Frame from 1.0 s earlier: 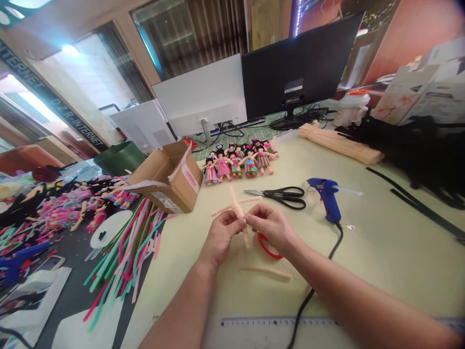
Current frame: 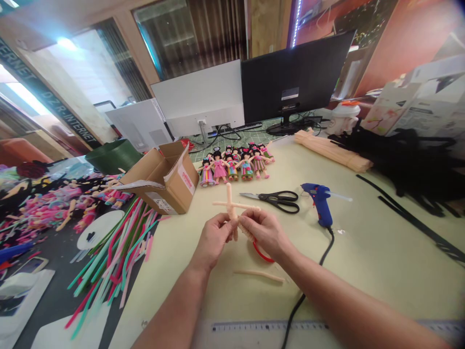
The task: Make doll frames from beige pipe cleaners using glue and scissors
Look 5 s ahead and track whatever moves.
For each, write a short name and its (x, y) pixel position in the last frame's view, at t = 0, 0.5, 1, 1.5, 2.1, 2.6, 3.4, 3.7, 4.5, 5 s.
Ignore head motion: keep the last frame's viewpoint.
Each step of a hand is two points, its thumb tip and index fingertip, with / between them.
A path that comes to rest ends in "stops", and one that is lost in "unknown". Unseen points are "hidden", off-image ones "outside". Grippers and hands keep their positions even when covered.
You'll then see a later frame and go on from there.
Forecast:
beige pipe cleaner doll frame: (232, 214) (234, 215) (228, 212) (219, 207) (213, 207) (224, 211) stops
blue hot glue gun: (320, 199) (320, 199) (320, 199) (322, 200) (291, 199) (286, 216) stops
left hand: (239, 218)/(240, 223) (241, 219)/(239, 221) (235, 216)/(235, 218) (224, 213)/(228, 215) (216, 210)/(221, 212) (226, 216)/(228, 217) (230, 217)/(231, 217) stops
right hand: (240, 218)/(242, 225) (240, 218)/(243, 225) (247, 213)/(246, 217) (324, 217)/(339, 229) (282, 199)/(277, 210) (271, 220)/(276, 240) (269, 223)/(276, 239) (268, 224)/(282, 240) (270, 224)/(283, 239) (269, 225)/(265, 233)

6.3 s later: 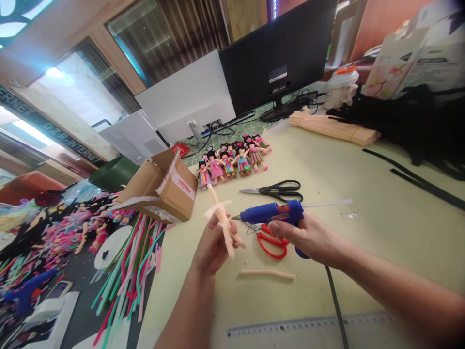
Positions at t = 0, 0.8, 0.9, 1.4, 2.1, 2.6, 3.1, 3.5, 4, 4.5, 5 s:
beige pipe cleaner doll frame: (222, 217) (207, 217) (208, 217) (202, 218) (210, 213) (213, 212) (214, 214) stops
blue hot glue gun: (282, 215) (322, 183) stops
red-handled scissors: (267, 240) (267, 240) (267, 240) (266, 236) (259, 224) (259, 225) (266, 229) (270, 229) (274, 229) (232, 223) (232, 224)
left hand: (226, 220)/(229, 216) (209, 223)/(217, 215) (209, 221)/(217, 216) (203, 225)/(211, 217) (212, 219)/(218, 212) (217, 219)/(218, 209) (220, 221)/(220, 212) stops
right hand: (265, 223)/(266, 234) (322, 193)/(348, 201) (332, 197)/(361, 209) (266, 240)/(262, 231) (259, 223)/(241, 205) (265, 238)/(233, 221) (265, 243)/(234, 230) (263, 243)/(235, 227) (261, 244)/(234, 229) (259, 245)/(233, 226) (259, 247)/(235, 225)

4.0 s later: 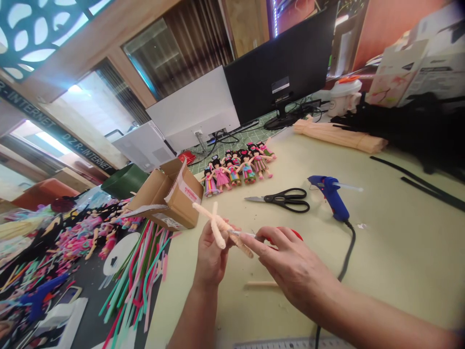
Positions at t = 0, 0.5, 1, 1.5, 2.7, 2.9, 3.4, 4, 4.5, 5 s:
red-handled scissors: (280, 239) (238, 233) (238, 234) (242, 228) (241, 235) (241, 234) (272, 259) (243, 234) (277, 253) (265, 246)
right hand: (266, 254)/(240, 238) (265, 256)/(239, 236) (265, 257)/(241, 234) (267, 249)/(244, 229) (267, 254)/(241, 231) (268, 254)/(242, 231) (266, 243)/(247, 233) (268, 251)/(243, 232) (267, 236)/(249, 230) (267, 249)/(244, 232)

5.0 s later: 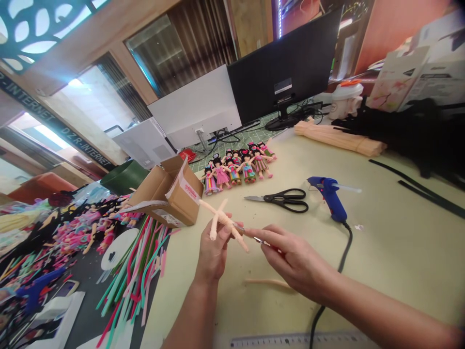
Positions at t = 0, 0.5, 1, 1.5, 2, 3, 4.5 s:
beige pipe cleaner doll frame: (223, 219) (222, 219) (222, 218) (223, 218) (226, 217) (256, 236) (264, 233)
red-handled scissors: (264, 243) (266, 245) (263, 228) (278, 218) (277, 222) (287, 224) (287, 224)
left hand: (229, 224)/(229, 215) (227, 224)/(227, 215) (228, 224)/(228, 215) (226, 223)/(230, 214) (228, 224)/(234, 215) (260, 245)/(266, 232) (262, 246)/(263, 253)
right hand: (266, 247)/(244, 229) (263, 235)/(248, 228) (267, 229)/(254, 218) (281, 223)/(270, 206) (281, 228)/(273, 218) (262, 237)/(254, 235) (264, 234)/(263, 237)

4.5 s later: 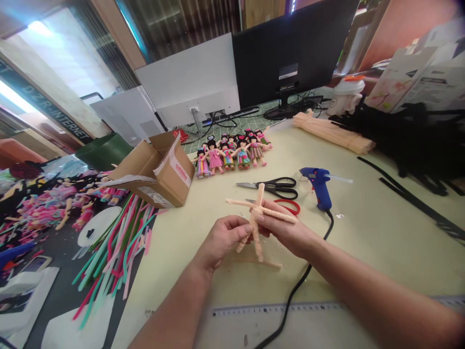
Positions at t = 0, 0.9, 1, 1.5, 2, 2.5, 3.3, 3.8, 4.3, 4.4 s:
beige pipe cleaner doll frame: (256, 215) (255, 216) (257, 213) (255, 216) (252, 216) (252, 221) (241, 215) (240, 216) (245, 222) (246, 221)
left hand: (253, 227)/(253, 233) (258, 229)/(254, 234) (264, 241)/(260, 230) (253, 223)/(256, 234) (258, 225)/(262, 233) (257, 224)/(261, 228) (243, 214)/(246, 215) (237, 211)/(241, 213) (243, 216)/(244, 214) (241, 215)/(244, 214)
right hand: (256, 215)/(254, 219) (256, 216)/(254, 219) (258, 212)/(255, 213) (257, 218)/(252, 217) (253, 218)/(251, 221) (253, 217)/(249, 222) (246, 231)/(245, 226) (246, 230)/(246, 228) (244, 225)/(244, 234) (246, 226)/(244, 235)

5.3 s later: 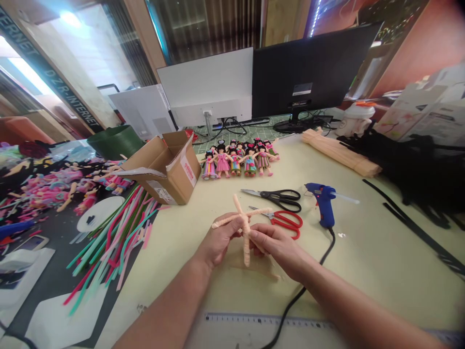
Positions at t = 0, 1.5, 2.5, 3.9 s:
beige pipe cleaner doll frame: (245, 224) (243, 223) (240, 217) (234, 215)
left hand: (243, 217)/(248, 217) (245, 220)/(246, 223) (244, 219)/(246, 223) (243, 220)/(241, 225)

